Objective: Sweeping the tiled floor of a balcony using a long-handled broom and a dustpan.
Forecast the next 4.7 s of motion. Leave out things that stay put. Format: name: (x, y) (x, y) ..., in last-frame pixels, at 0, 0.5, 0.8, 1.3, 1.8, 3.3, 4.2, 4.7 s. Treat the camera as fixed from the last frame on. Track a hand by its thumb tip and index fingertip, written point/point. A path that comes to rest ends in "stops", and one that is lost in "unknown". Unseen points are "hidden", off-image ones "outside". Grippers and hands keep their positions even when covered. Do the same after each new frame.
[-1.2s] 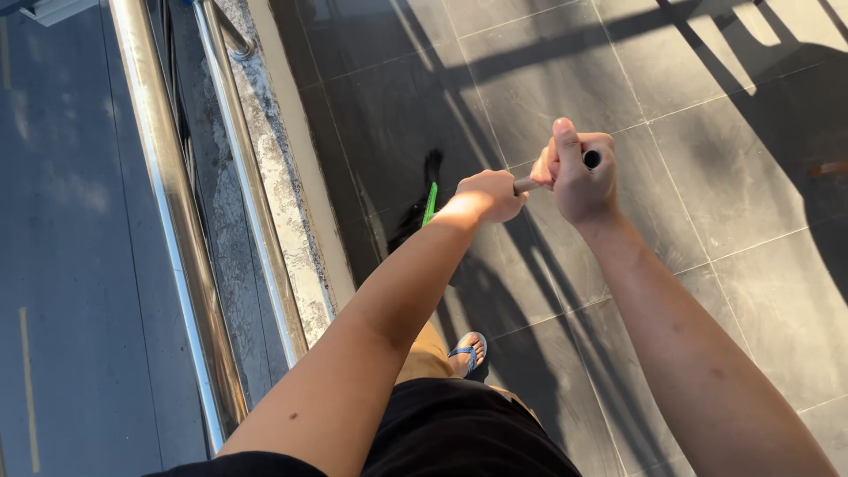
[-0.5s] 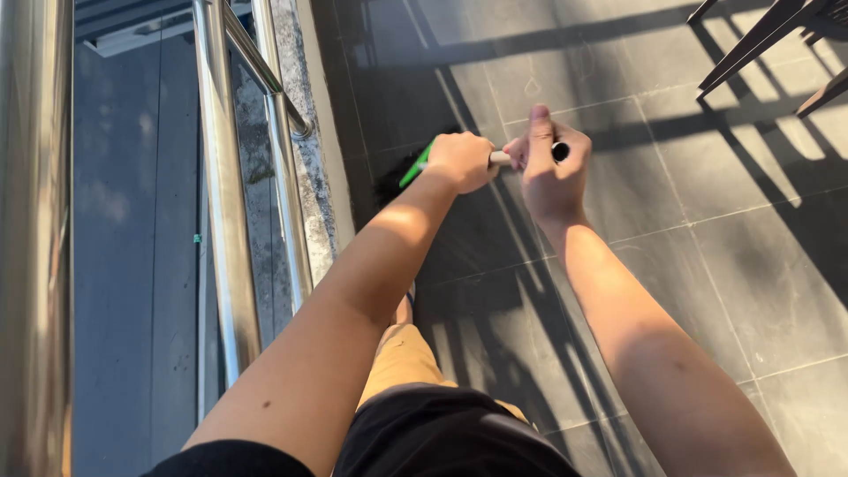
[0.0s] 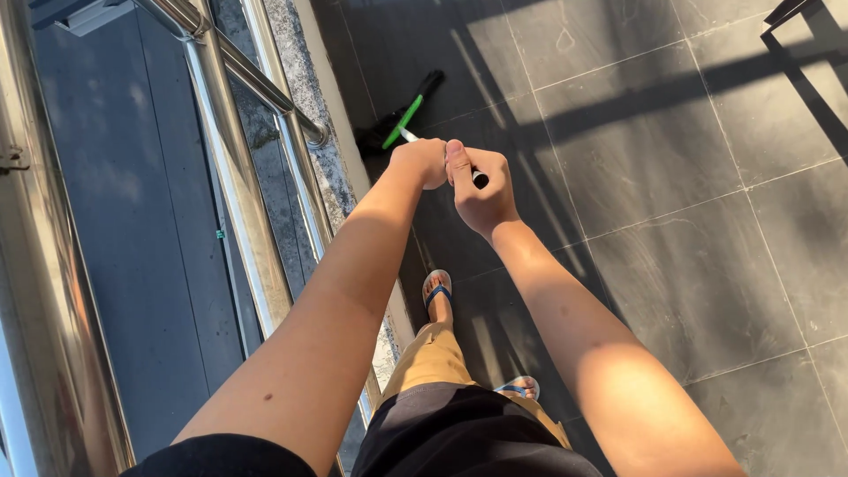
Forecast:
long-handled broom with green head and black bristles: (412, 138) (612, 246) (748, 330) (764, 267) (638, 112) (799, 297) (817, 372) outside
left hand: (449, 170)/(443, 168) (612, 247)/(586, 256) (730, 320)/(694, 330) (722, 264)/(696, 253) (614, 136)/(593, 128) (753, 301)/(722, 281) (755, 345)/(727, 325) (799, 398)/(779, 380)
right hand: (453, 142)/(453, 182) (683, 213)/(674, 267) outside/(847, 363) outside (730, 64)/(699, 120) outside outside outside

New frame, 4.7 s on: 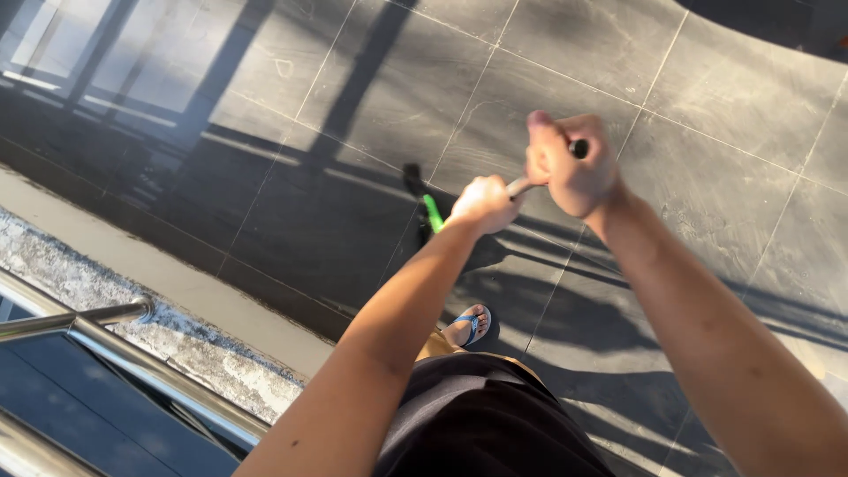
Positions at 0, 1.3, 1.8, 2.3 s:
long-handled broom with green head and black bristles: (517, 188) outside outside outside
left hand: (523, 197)/(514, 193) (329, 33)/(322, 41) outside outside
right hand: (536, 116)/(555, 169) outside outside outside

